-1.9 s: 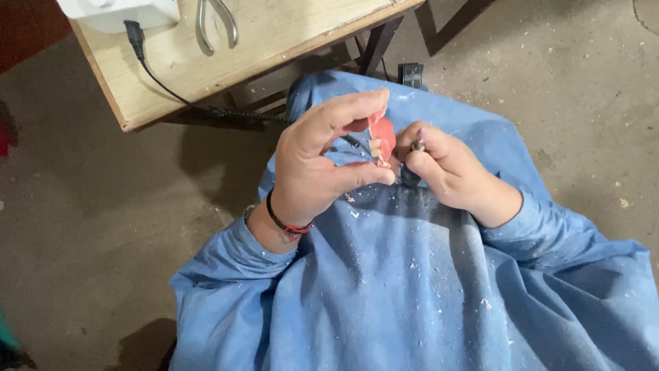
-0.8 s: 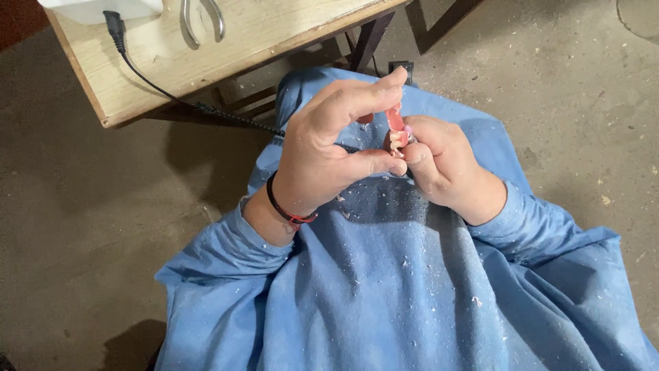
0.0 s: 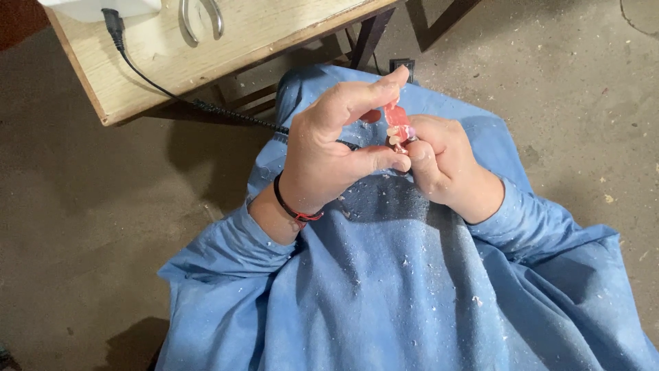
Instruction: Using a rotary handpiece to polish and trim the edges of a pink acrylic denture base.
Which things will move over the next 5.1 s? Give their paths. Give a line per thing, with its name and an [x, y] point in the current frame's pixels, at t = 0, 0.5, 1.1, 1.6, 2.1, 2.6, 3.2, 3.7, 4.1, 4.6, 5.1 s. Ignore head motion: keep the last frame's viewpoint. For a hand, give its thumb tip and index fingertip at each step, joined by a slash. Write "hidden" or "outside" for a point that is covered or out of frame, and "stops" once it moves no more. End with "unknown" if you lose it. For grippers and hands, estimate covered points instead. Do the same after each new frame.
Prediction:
pink acrylic partial denture: [396, 124] [398, 125] [402, 136] [404, 140] [403, 137] [406, 138] [402, 146] [386, 149] [385, 155] [382, 148] [381, 141]
corded rotary handpiece with pink bur: [411, 139] [411, 140] [419, 139] [420, 141] [423, 142] [425, 147] [423, 143] [431, 142] [422, 146] [419, 142] [417, 144]
left hand: [413, 155]/[394, 92] [415, 162]/[395, 90] [415, 175]/[406, 106] [416, 181]/[409, 118] [415, 176]/[410, 103] [419, 177]/[414, 106] [413, 185]/[411, 131] [407, 169]/[393, 113] [404, 174]/[400, 119] [402, 170]/[397, 112] [402, 168]/[393, 108]
right hand: [420, 149]/[400, 155] [419, 147]/[406, 153] [415, 142]/[415, 150] [419, 164]/[410, 151] [419, 153]/[417, 150] [423, 158]/[422, 150] [408, 158]/[413, 146] [404, 170]/[424, 144] [392, 170]/[440, 149] [391, 161]/[434, 149] [392, 160]/[437, 151]

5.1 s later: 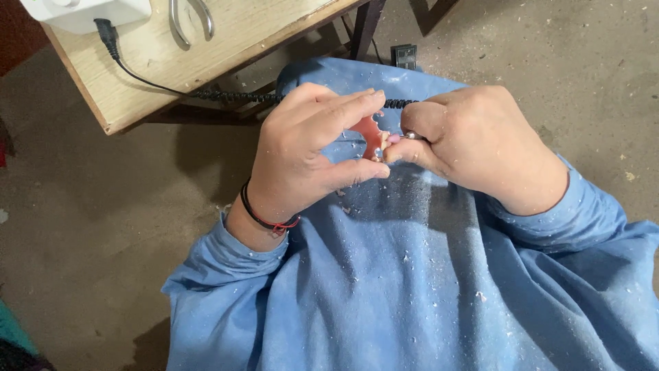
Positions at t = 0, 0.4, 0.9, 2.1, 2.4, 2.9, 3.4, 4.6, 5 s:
pink acrylic partial denture: [372, 135] [373, 139] [372, 137] [369, 121] [367, 121] [367, 127] stops
left hand: [396, 161]/[381, 100] [392, 164]/[379, 105] [395, 165]/[380, 103] [394, 153]/[375, 92] [391, 152]/[372, 91] [394, 152]/[376, 94] [393, 146]/[374, 92] [389, 166]/[382, 99] [386, 163]/[375, 97]
right hand: [388, 153]/[434, 140] [387, 153]/[430, 134] [387, 152]/[431, 138] [389, 144]/[419, 136] [389, 142]/[422, 137] [384, 145]/[428, 134] [385, 143]/[432, 134] [383, 153]/[423, 138] [385, 158]/[428, 144]

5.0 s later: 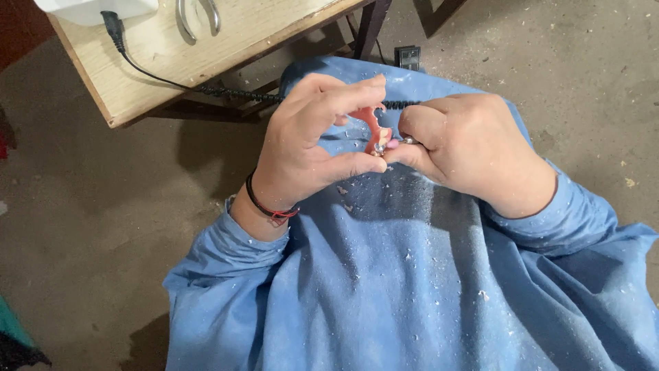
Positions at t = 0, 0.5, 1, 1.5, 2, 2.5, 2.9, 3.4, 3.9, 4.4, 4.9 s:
pink acrylic partial denture: [374, 128] [385, 152] [387, 157] [389, 156] [391, 159] [389, 161] [385, 143] [383, 127] [380, 126] [377, 113] [376, 125]
corded rotary handpiece with pink bur: [410, 140] [421, 142] [418, 147] [423, 150] [421, 149] [419, 151] [452, 133] [447, 122] [483, 75] [424, 126] [416, 123]
left hand: [388, 162]/[379, 96] [394, 148]/[402, 123] [396, 156]/[406, 128] [397, 161]/[409, 125] [400, 160]/[412, 130] [398, 160]/[408, 132] [400, 133]/[391, 116] [392, 134]/[396, 94] [382, 130]/[389, 105] [378, 118]/[385, 84] [377, 127]/[386, 95]
right hand: [387, 157]/[430, 144] [406, 173]/[425, 134] [405, 170]/[421, 138] [411, 164]/[429, 144] [409, 174]/[410, 143] [407, 172]/[408, 145] [403, 149]/[415, 144] [409, 115]/[400, 136] [441, 73]/[465, 79] [400, 134]/[433, 133] [389, 135]/[440, 132]

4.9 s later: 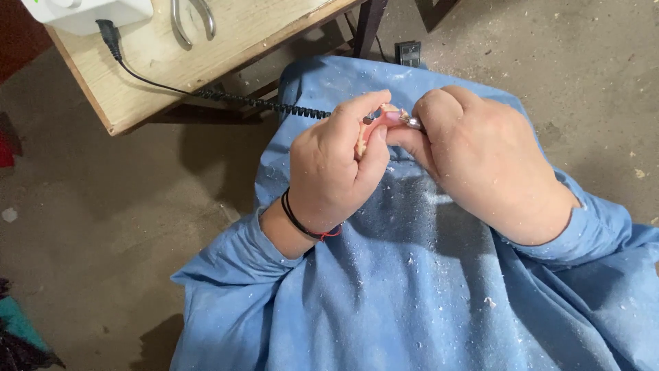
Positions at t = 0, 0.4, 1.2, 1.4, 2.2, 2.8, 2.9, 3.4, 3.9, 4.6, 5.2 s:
pink acrylic partial denture: [373, 127] [374, 128] [380, 143] [387, 161] [393, 169] [389, 164] [388, 163] [385, 157] [386, 157] [380, 149] [372, 135]
corded rotary handpiece with pink bur: [414, 123] [410, 125] [446, 133] [432, 155] [423, 172] [431, 162] [429, 161] [427, 156] [431, 158] [433, 156] [426, 149]
left hand: [374, 128]/[381, 96] [375, 130]/[384, 100] [380, 143]/[393, 122] [384, 162]/[403, 148] [392, 172]/[415, 159] [388, 162]/[402, 145] [389, 159]/[401, 144] [386, 150]/[396, 139] [386, 160]/[401, 142] [380, 151]/[394, 132] [373, 135]/[382, 117]
right hand: [386, 136]/[438, 131] [388, 138]/[437, 128] [423, 155]/[435, 133] [414, 186]/[422, 157] [404, 201]/[420, 164] [404, 182]/[442, 157] [402, 180]/[441, 155] [399, 175]/[443, 155] [401, 176]/[446, 157] [398, 177]/[444, 157] [398, 160]/[444, 151]

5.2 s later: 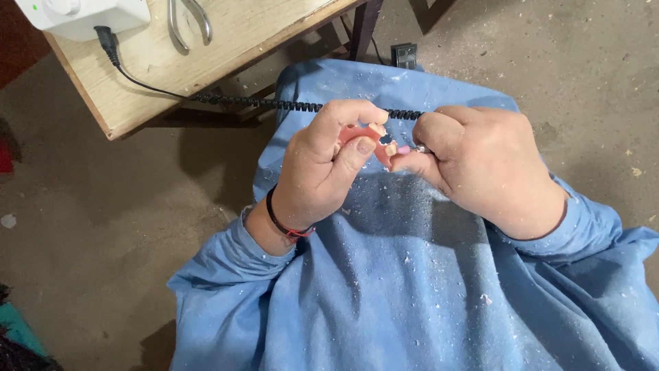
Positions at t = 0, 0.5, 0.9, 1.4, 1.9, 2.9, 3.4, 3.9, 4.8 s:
pink acrylic partial denture: [368, 136] [367, 137] [367, 135] [377, 153] [375, 151] [376, 156] [374, 162] [393, 180] [398, 179]
corded rotary handpiece with pink bur: [421, 149] [420, 149] [420, 148] [420, 159] [417, 159] [410, 165] [414, 160] [413, 182] [412, 186]
left hand: [368, 137]/[377, 119] [368, 136]/[377, 118] [367, 134]/[376, 116] [374, 153]/[392, 137] [374, 153]/[395, 138] [375, 151]/[398, 133] [373, 162]/[396, 128] [387, 167]/[409, 168] [396, 164]/[417, 168]
right hand: [393, 161]/[439, 151] [394, 157]/[442, 153] [393, 157]/[440, 153] [390, 182]/[430, 158] [387, 182]/[427, 158] [385, 186]/[402, 165] [398, 190]/[380, 142] [398, 206]/[392, 159] [396, 200]/[395, 167]

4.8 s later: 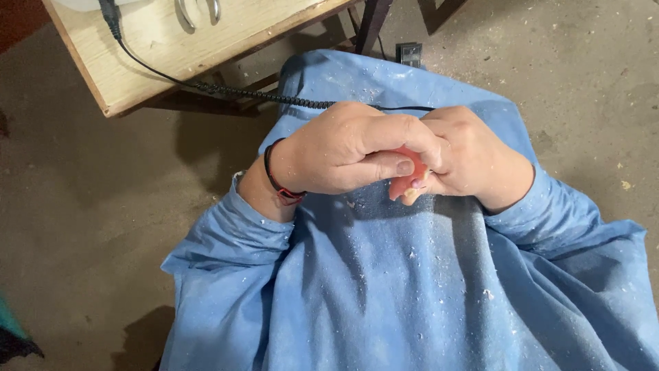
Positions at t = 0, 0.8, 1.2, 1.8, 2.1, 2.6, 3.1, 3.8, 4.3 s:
pink acrylic partial denture: [411, 174] [411, 170] [415, 175] [395, 158] [392, 154] [387, 137] [384, 118] [397, 127] [413, 132]
corded rotary handpiece with pink bur: [420, 183] [419, 176] [422, 179] [442, 153] [432, 154] [461, 134] [487, 126] [459, 145] [486, 147]
left hand: [410, 160]/[432, 164] [415, 156]/[430, 159] [414, 157]/[432, 166] [405, 164]/[416, 135] [401, 155]/[410, 139] [395, 138]/[401, 118] [380, 119]/[387, 91] [404, 132]/[398, 104] [413, 157]/[412, 134]
right hand: [403, 197]/[403, 164] [411, 193]/[401, 185] [414, 193]/[384, 162] [415, 196]/[437, 152] [407, 191]/[431, 148] [410, 170]/[424, 122] [459, 107]/[458, 122] [411, 135]/[425, 138] [435, 122]/[436, 117]

